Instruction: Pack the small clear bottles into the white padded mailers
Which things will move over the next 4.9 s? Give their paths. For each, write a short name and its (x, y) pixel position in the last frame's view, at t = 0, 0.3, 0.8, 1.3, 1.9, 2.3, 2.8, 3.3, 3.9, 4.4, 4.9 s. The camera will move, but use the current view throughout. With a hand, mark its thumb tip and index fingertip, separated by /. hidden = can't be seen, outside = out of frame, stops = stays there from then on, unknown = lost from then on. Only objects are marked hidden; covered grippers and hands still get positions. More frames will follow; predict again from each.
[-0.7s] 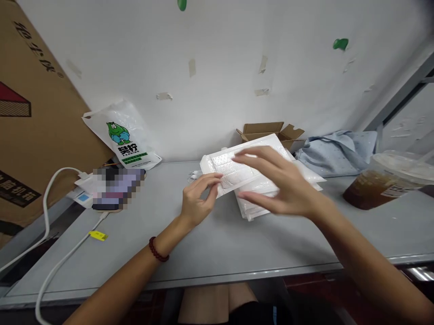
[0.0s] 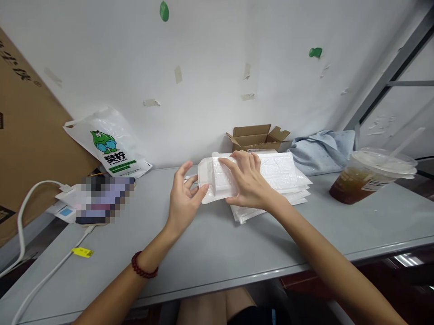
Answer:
white padded mailer: (248, 174) (261, 178) (267, 178) (266, 180) (262, 184) (261, 184) (262, 185) (261, 187) (261, 188) (259, 190) (257, 188)
small clear bottle: (191, 179) (191, 179) (192, 179) (201, 174) (192, 177) (192, 178) (196, 176) (211, 180) (212, 183) (212, 185) hidden
left hand: (208, 184)/(197, 165) (200, 178)/(200, 187) (182, 186)/(184, 184) (192, 178)/(194, 181) (181, 183)/(185, 175) (183, 183)/(186, 184) (183, 177)/(183, 182) (205, 181)/(207, 181) stops
right hand: (226, 196)/(220, 161) (231, 181)/(230, 161) (234, 178)/(237, 160) (232, 183)/(231, 169) (230, 184)/(229, 170) (229, 184)/(229, 170) (230, 184)/(230, 170) (227, 188)/(227, 173) (226, 191)/(224, 174) stops

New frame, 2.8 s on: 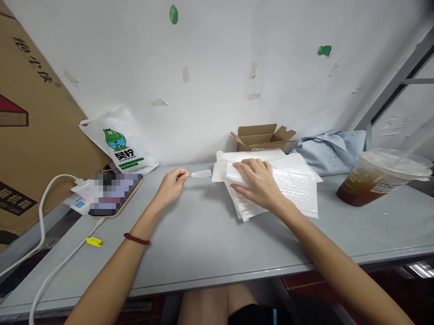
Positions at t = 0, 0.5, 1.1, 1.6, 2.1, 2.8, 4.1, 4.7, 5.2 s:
white padded mailer: (266, 183) (264, 185) (264, 185) (262, 187) (260, 186) (235, 177) (240, 177) (248, 174) (255, 155)
small clear bottle: (201, 173) (215, 177) (216, 180) (215, 182) hidden hidden hidden hidden hidden
left hand: (188, 173)/(188, 179) (209, 178)/(211, 178) (212, 180)/(211, 179) (213, 182)/(210, 181) (211, 180)/(210, 181) (198, 178)/(200, 177) (210, 178)/(207, 192) (203, 174)/(208, 181) (214, 166)/(219, 168)
right hand: (234, 182)/(234, 168) (231, 185)/(231, 170) (229, 188)/(228, 171) (228, 190)/(227, 167) (227, 190)/(225, 169) (239, 184)/(233, 166) (236, 183)/(218, 179) (237, 181)/(222, 180) (248, 160)/(249, 153)

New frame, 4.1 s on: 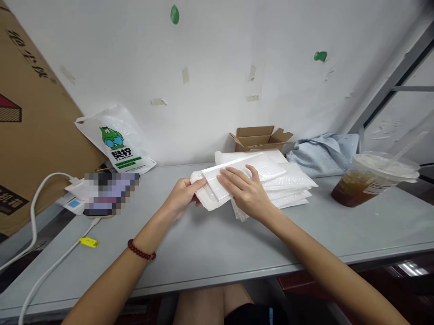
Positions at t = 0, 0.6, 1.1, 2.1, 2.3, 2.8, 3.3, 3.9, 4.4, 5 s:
white padded mailer: (239, 178) (246, 175) (254, 155) (264, 171) (266, 166) (256, 156) stops
left hand: (208, 179)/(205, 193) (202, 174)/(206, 181) (213, 167)/(217, 169) (235, 175)/(229, 184) (233, 170)/(227, 178) (227, 158)/(225, 163) (219, 162)/(220, 164) (234, 183)/(229, 193) (236, 188)/(231, 201) (246, 202)/(236, 210)
right hand: (234, 184)/(217, 180) (236, 182)/(221, 180) (247, 161)/(248, 155) (244, 173)/(247, 168) (248, 166)/(251, 157) (250, 168)/(250, 161) (251, 167)/(250, 163) (246, 198)/(243, 177) (249, 173)/(246, 174) (245, 176)/(246, 176)

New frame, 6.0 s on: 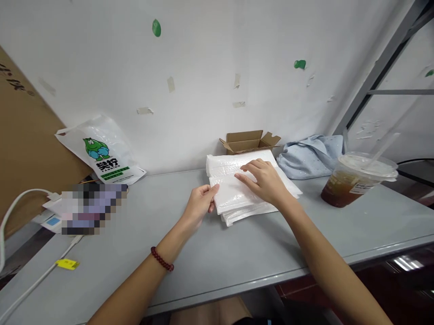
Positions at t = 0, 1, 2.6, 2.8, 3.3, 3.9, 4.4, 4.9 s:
stack of white padded mailers: (252, 190) (251, 191) (194, 189) (182, 159) (156, 130) (189, 184) (196, 176) (190, 178)
white padded mailer: hidden hidden hidden (251, 196) (231, 193) (242, 195) stops
left hand: (222, 184)/(214, 198) (228, 192)/(231, 209) (158, 215)/(160, 206) (146, 191)/(146, 179) (153, 167)/(147, 170) (169, 198)/(164, 187) (192, 206)/(175, 164) (196, 189)/(196, 168)
right hand: (235, 175)/(238, 174) (234, 178)/(239, 184) (244, 176)/(247, 182) (233, 184)/(234, 187) (187, 205)/(187, 179) (194, 184)/(193, 171) (190, 185)/(190, 167) unknown

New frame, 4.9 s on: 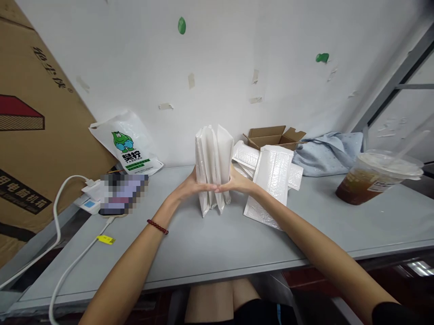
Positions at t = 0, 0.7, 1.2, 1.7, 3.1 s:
stack of white padded mailers: (214, 169) (215, 168) (217, 148) (214, 152) (213, 152)
left hand: (218, 180)/(216, 161) (213, 194)/(211, 166) (211, 184)/(208, 164) (215, 185)/(210, 160) (214, 184)/(211, 163)

